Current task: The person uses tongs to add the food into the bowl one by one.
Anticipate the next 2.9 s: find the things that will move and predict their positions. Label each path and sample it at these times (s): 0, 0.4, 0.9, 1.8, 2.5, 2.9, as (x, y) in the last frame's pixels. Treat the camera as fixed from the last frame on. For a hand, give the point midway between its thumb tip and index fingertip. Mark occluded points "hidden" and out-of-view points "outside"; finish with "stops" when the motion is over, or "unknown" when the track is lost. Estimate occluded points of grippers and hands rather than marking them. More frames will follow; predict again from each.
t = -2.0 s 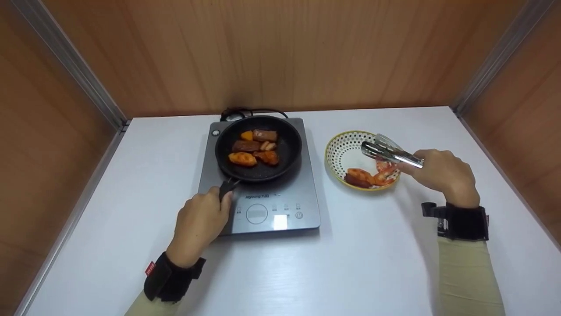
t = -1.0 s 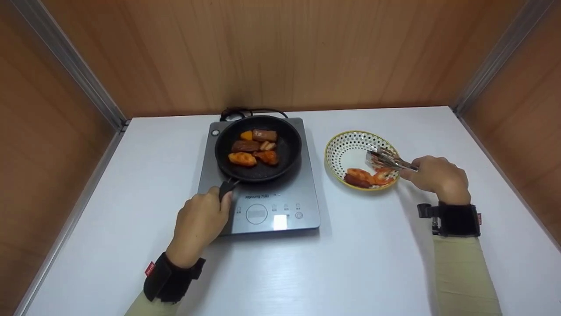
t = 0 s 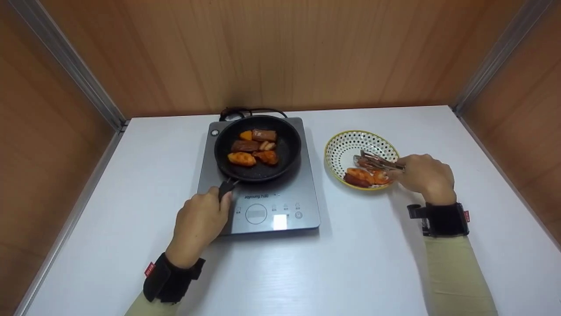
metal tongs: (383, 163) (384, 164) (380, 160) (364, 148) (319, 142) (309, 134)
orange shrimp: (366, 163) (367, 163) (368, 164) (343, 146) (300, 138) (293, 134)
right hand: (387, 170) (389, 170) (385, 166) (370, 155) (328, 144) (314, 134)

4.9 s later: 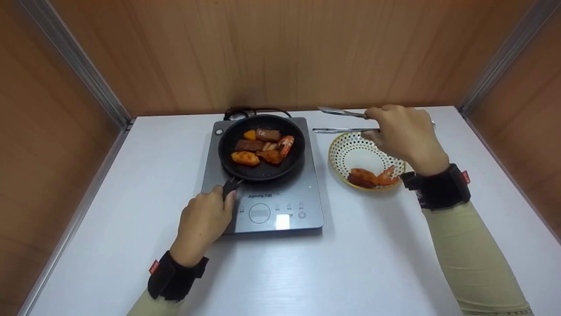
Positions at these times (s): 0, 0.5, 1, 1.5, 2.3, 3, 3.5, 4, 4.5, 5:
metal tongs: (358, 122) (382, 149) (394, 160) (399, 169) (393, 171) (393, 171) (390, 169) (389, 167) (388, 165) (388, 161)
orange chicken wing: (364, 175) (364, 175) (364, 175) (364, 175) (364, 171) (366, 166) (364, 165) (362, 163) (360, 162) (361, 157)
right hand: (362, 128) (389, 156) (401, 167) (406, 179) (398, 177) (398, 178) (396, 175) (395, 174) (393, 171) (395, 167)

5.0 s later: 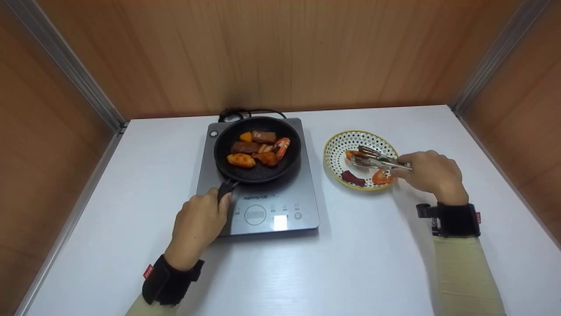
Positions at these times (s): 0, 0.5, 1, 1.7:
metal tongs: (383, 161) (376, 156) (359, 155) (317, 153)
orange chicken wing: (356, 157) (347, 150) (326, 150) (281, 146)
right hand: (390, 167) (382, 165) (366, 162) (323, 162)

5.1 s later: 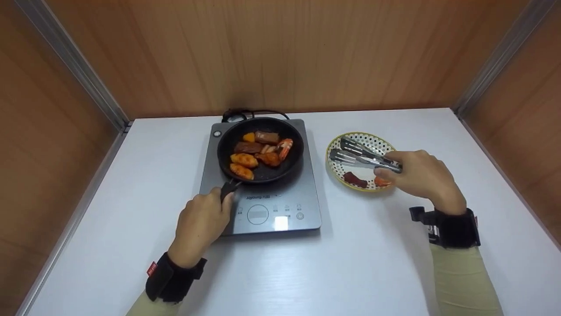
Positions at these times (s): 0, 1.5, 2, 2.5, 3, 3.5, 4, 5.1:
metal tongs: (367, 157) (377, 177) (377, 177) (379, 174) (380, 170) (376, 156) (357, 150) (285, 161)
dark red meat slice: (355, 180) (355, 180) (356, 178) (361, 176) (362, 173) (357, 158) (337, 149) (267, 162)
right hand: (374, 165) (381, 182) (381, 181) (379, 178) (381, 176) (383, 165) (365, 158) (297, 167)

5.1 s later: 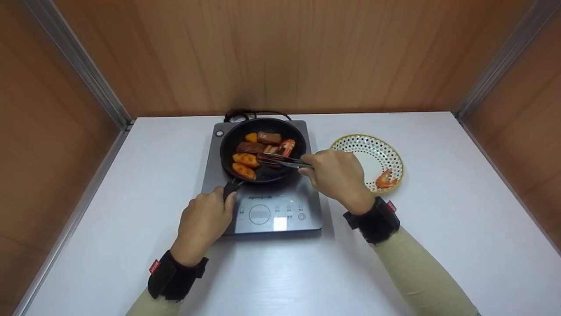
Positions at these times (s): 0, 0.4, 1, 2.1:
dark red meat slice: (270, 162) (264, 168) stops

